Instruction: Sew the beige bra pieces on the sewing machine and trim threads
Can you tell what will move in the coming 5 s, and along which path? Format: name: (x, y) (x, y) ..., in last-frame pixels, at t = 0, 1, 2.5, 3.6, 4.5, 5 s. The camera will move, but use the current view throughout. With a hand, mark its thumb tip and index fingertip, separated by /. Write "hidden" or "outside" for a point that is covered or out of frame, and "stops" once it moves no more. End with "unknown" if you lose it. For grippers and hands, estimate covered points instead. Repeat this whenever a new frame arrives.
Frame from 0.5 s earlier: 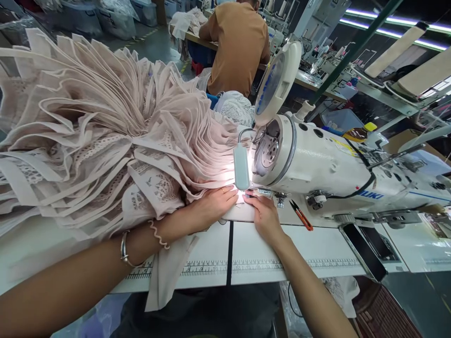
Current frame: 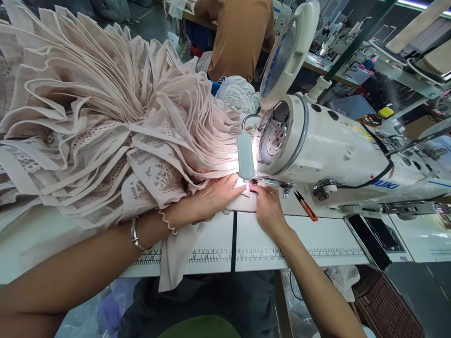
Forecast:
beige lace bra piece: (206, 178) (209, 185) (210, 178) (210, 178) (210, 168) (210, 167)
right hand: (260, 196)/(248, 187) (252, 196)/(248, 198) (260, 200)/(245, 196) (262, 194)/(250, 180) (263, 195)/(247, 183) (262, 197)/(246, 182)

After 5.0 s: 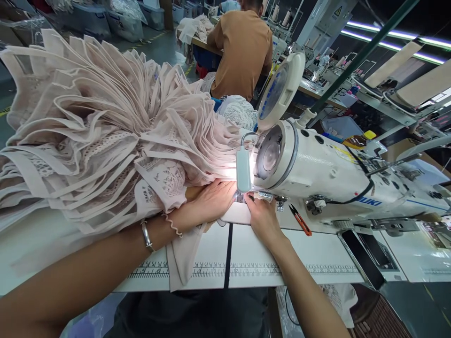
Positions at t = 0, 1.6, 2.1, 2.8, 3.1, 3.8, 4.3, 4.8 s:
beige lace bra piece: (183, 253) (183, 253) (207, 200) (210, 195) (211, 193) (211, 195) (213, 201) (212, 200)
left hand: (234, 193)/(233, 195) (230, 196)/(234, 203) (204, 214)/(220, 207) unknown
right hand: (257, 210)/(243, 194) (248, 202)/(245, 194) (272, 200)/(270, 201) (255, 207)/(249, 205) (254, 210)/(252, 211) (249, 204)/(248, 204) (251, 207)/(248, 209) (246, 215)/(242, 204)

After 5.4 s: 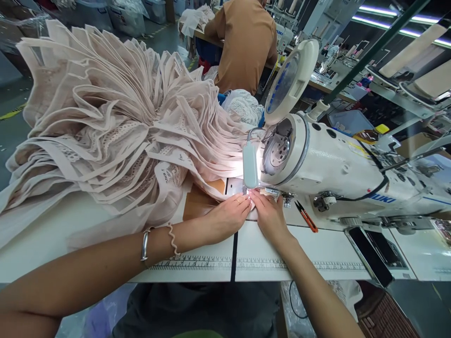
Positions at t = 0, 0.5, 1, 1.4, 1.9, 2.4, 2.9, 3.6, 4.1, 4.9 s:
beige lace bra piece: (214, 194) (214, 193) (212, 192) (211, 192) (207, 189) (207, 188) (209, 190) (210, 192) (209, 187) (209, 183)
left hand: (245, 211)/(253, 206) (245, 209)/(252, 204) (244, 205)/(249, 202) (243, 205)/(248, 201) (232, 199)/(238, 204) (229, 202)/(241, 200) (236, 202)/(237, 209) (240, 202)/(238, 207) (229, 202)/(242, 204) (241, 193)/(241, 200)
right hand: (264, 204)/(249, 192) (265, 205)/(248, 192) (264, 205)/(247, 191) (263, 205)/(247, 191) (263, 204)/(247, 198) (263, 206)/(249, 197) (251, 204)/(248, 209) (260, 210)/(246, 206) (260, 208)/(247, 208) (259, 206)/(246, 199)

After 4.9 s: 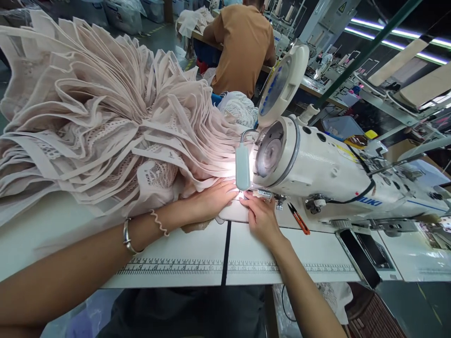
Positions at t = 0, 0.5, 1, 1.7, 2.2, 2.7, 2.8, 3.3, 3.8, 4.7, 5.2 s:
beige lace bra piece: (202, 184) (200, 182) (200, 183) (206, 173) (205, 173) (205, 171) (205, 171) (205, 173) hidden hidden hidden
left hand: (234, 195)/(234, 202) (235, 199)/(238, 192) (226, 195)/(228, 200) (233, 195)/(237, 188) (232, 193)/(233, 191) (230, 194)/(235, 188) (230, 194)/(235, 188) (226, 197)/(227, 198) unknown
right hand: (253, 208)/(240, 201) (254, 208)/(240, 196) (257, 200)/(246, 190) (257, 205)/(244, 193) (257, 208)/(243, 192) (256, 208)/(243, 192) (256, 208)/(242, 192) (251, 202)/(244, 191) (267, 197)/(265, 194) (245, 211)/(238, 204) (256, 212)/(251, 212)

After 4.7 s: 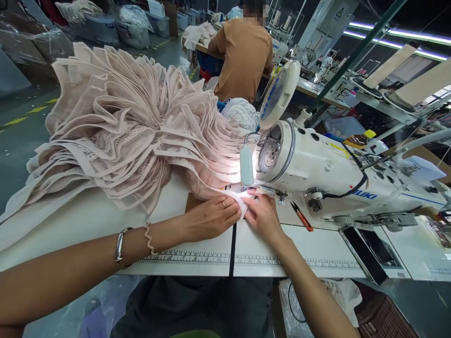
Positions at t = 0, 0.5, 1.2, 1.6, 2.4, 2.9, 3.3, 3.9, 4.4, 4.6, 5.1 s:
left hand: (231, 215)/(238, 213) (213, 214)/(231, 208) (232, 208)/(240, 203) (233, 206)/(240, 204) (236, 211)/(247, 206) (239, 207)/(241, 210) (240, 209)/(246, 206) (240, 208)/(250, 205) (240, 205)/(248, 203) (239, 204)/(248, 202) (233, 200)/(236, 205)
right hand: (249, 208)/(243, 202) (260, 210)/(255, 210) (263, 205)/(255, 202) (253, 199)/(252, 201) (252, 204)/(250, 206) (247, 209)/(244, 200) (256, 203)/(245, 195) (260, 205)/(246, 193) stops

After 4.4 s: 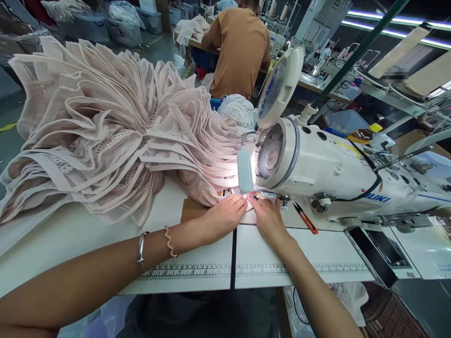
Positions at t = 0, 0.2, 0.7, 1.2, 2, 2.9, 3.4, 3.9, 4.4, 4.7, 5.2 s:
beige lace bra piece: (204, 192) (205, 191) (199, 193) (198, 191) (200, 195) (199, 190) (199, 188) (198, 186) (199, 184) (201, 185) (203, 176)
left hand: (240, 210)/(249, 207) (239, 209)/(248, 206) (232, 205)/(235, 209) (228, 203)/(235, 208) (235, 208)/(232, 217) (231, 207)/(238, 210) (224, 204)/(237, 206) (237, 200)/(241, 200) (237, 198)/(239, 193) (229, 196)/(232, 204) (238, 197)/(236, 198)
right hand: (261, 208)/(246, 195) (260, 207)/(246, 195) (263, 208)/(246, 197) (261, 209)/(245, 199) (251, 206)/(248, 214) (259, 211)/(244, 212) (258, 212)/(244, 208) (258, 209)/(244, 200) (260, 209)/(246, 196) (260, 203)/(248, 194) (263, 206)/(249, 195)

